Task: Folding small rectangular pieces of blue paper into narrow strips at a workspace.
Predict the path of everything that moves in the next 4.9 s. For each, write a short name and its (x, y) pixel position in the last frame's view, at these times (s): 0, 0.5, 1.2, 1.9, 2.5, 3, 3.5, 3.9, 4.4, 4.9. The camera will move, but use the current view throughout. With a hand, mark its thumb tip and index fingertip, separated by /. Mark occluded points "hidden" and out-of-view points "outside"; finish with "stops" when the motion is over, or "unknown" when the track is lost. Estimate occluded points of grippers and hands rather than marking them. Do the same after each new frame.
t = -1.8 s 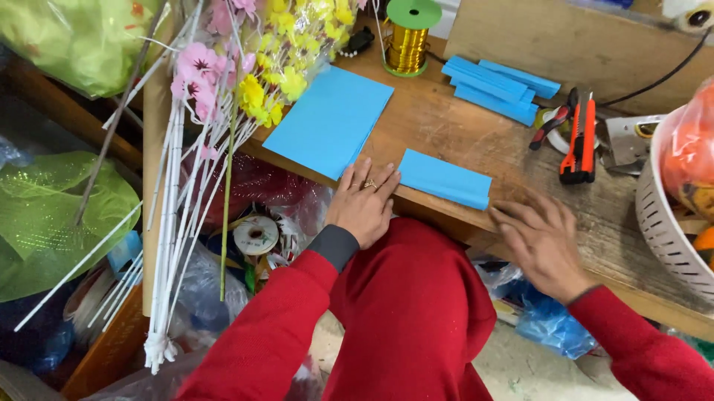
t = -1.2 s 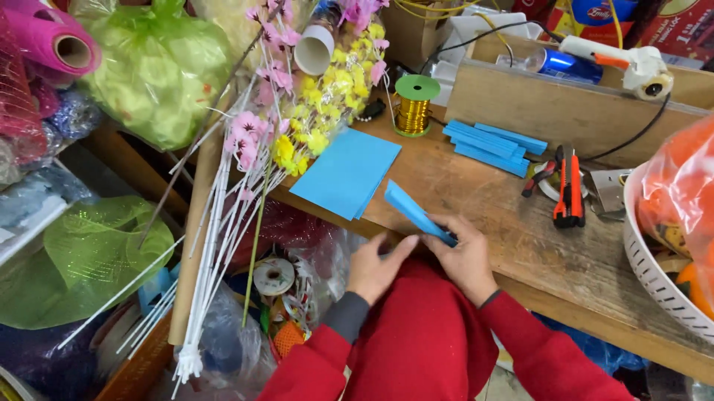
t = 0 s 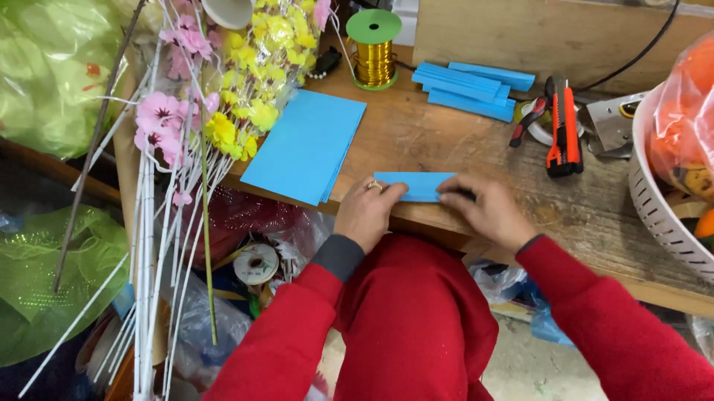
folded blue paper strip: (417, 186) (419, 184) (421, 185) (424, 186) (418, 185) (422, 188) (388, 151) (420, 161) (425, 185) (420, 190)
left hand: (393, 197)/(403, 192) (402, 197)/(402, 188) (402, 197)/(403, 190) (400, 198)/(403, 191) (458, 222)/(440, 194) (400, 225)/(379, 190) (391, 176)/(379, 167) (397, 175)/(406, 151) (394, 197)/(404, 190) (403, 198)/(401, 190)
right hand: (442, 199)/(438, 189) (438, 191)/(435, 183) (438, 197)/(433, 187) (452, 211)/(439, 200) (471, 213)/(455, 197) (459, 205)/(454, 193) (428, 213)/(445, 172) (444, 188)/(436, 174) (451, 200)/(450, 186) (439, 196)/(435, 188)

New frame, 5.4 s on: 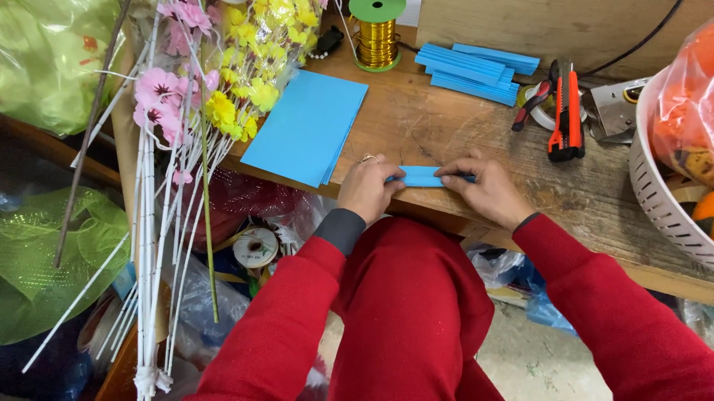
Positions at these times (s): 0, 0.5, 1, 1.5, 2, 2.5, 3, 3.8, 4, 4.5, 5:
folded blue paper strip: (424, 176) (422, 178) (423, 179) (421, 178) (429, 179) (424, 177) (426, 176) (408, 154) (423, 160) (423, 182) (419, 180)
left hand: (403, 186)/(401, 179) (401, 189)/(401, 182) (401, 190)/(401, 185) (403, 190)/(401, 188) (402, 193)/(400, 193) (472, 211)/(454, 190) (395, 214)/(387, 184) (393, 163)/(398, 130) (403, 174)/(414, 147) (406, 194)/(413, 181) (405, 182)/(408, 180)
right hand: (444, 183)/(438, 174) (442, 185)/(437, 176) (441, 187)/(437, 179) (427, 202)/(420, 185) (472, 198)/(460, 184) (473, 199)/(464, 185) (473, 198)/(461, 182) (433, 184)/(434, 147) (450, 180)/(440, 173) (441, 193)/(436, 185) (437, 185)/(433, 178)

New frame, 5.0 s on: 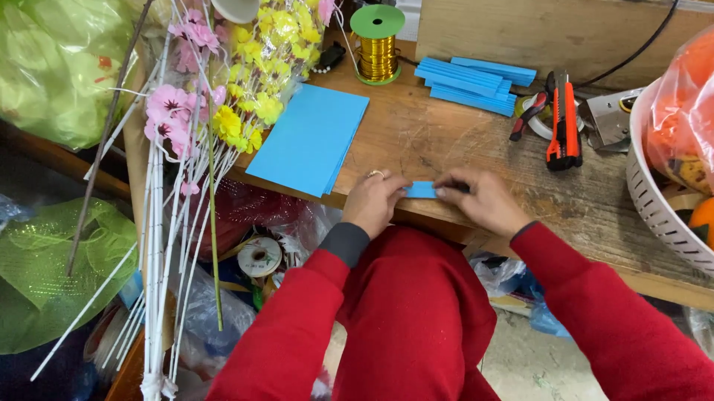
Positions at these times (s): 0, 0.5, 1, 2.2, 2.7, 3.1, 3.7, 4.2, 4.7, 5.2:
left hand: (406, 192)/(410, 190) (407, 192)/(408, 187) (407, 192)/(409, 188) (465, 216)/(445, 191) (398, 212)/(385, 189) (397, 214)/(361, 186) (404, 185)/(406, 172) (402, 197)/(413, 186) (402, 198)/(410, 191) (403, 187)/(410, 183)
right hand: (438, 195)/(435, 187) (437, 190)/(435, 182) (437, 192)/(437, 184) (466, 209)/(460, 198) (468, 206)/(461, 195) (445, 207)/(449, 192) (436, 206)/(431, 167) (448, 198)/(446, 182) (443, 198)/(441, 194) (441, 188)/(442, 180)

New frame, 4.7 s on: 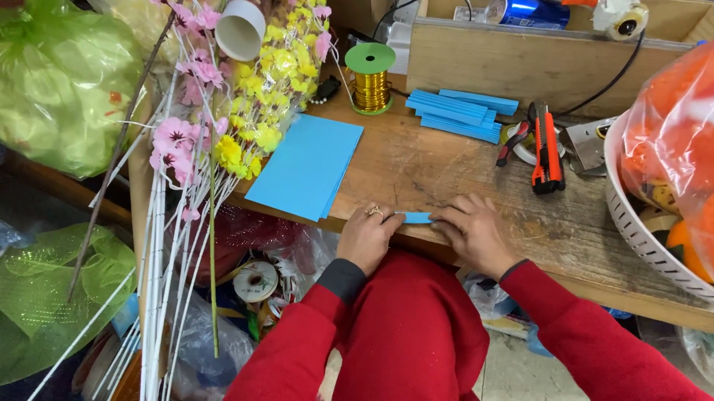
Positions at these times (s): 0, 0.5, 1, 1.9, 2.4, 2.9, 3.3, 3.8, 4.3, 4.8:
folded blue paper strip: (415, 217) (416, 212) (420, 212) (406, 323) (433, 367) (435, 382) (436, 384) (444, 400) (448, 396) outside
left hand: (396, 223)/(404, 217) (398, 212)/(403, 208) (398, 217)/(401, 214) (412, 302)/(407, 297) (440, 348)/(438, 348) (421, 334)/(427, 336) (445, 347)/(434, 325) (414, 354)/(437, 342) (434, 357)/(434, 321) (427, 354)/(445, 362)
right hand: (435, 223)/(433, 219) (433, 213)/(435, 205) (432, 222)/(433, 208) (419, 328)/(408, 322) (441, 362)/(432, 354) (442, 370)/(450, 381) (442, 375)/(456, 392) (449, 381)/(456, 392) (452, 383)/outside (443, 364)/outside

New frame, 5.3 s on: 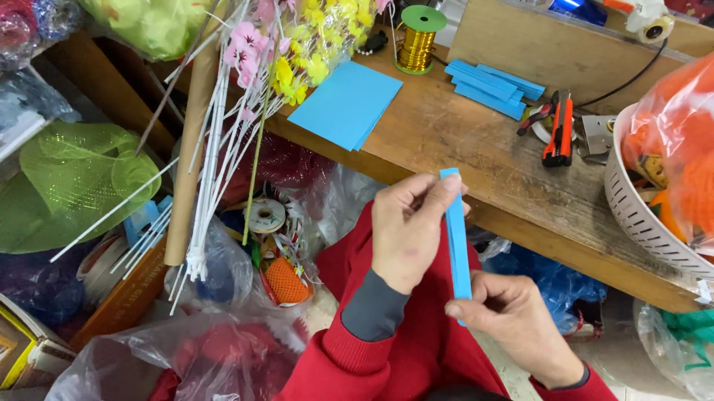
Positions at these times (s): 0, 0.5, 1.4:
folded blue paper strip: (457, 246) (495, 202) (465, 246)
left hand: (455, 180)/(466, 189) (511, 239)/(497, 236) (445, 188)/(450, 184)
right hand: (447, 303)/(487, 320) (474, 277)/(481, 282) (491, 303)/(504, 318)

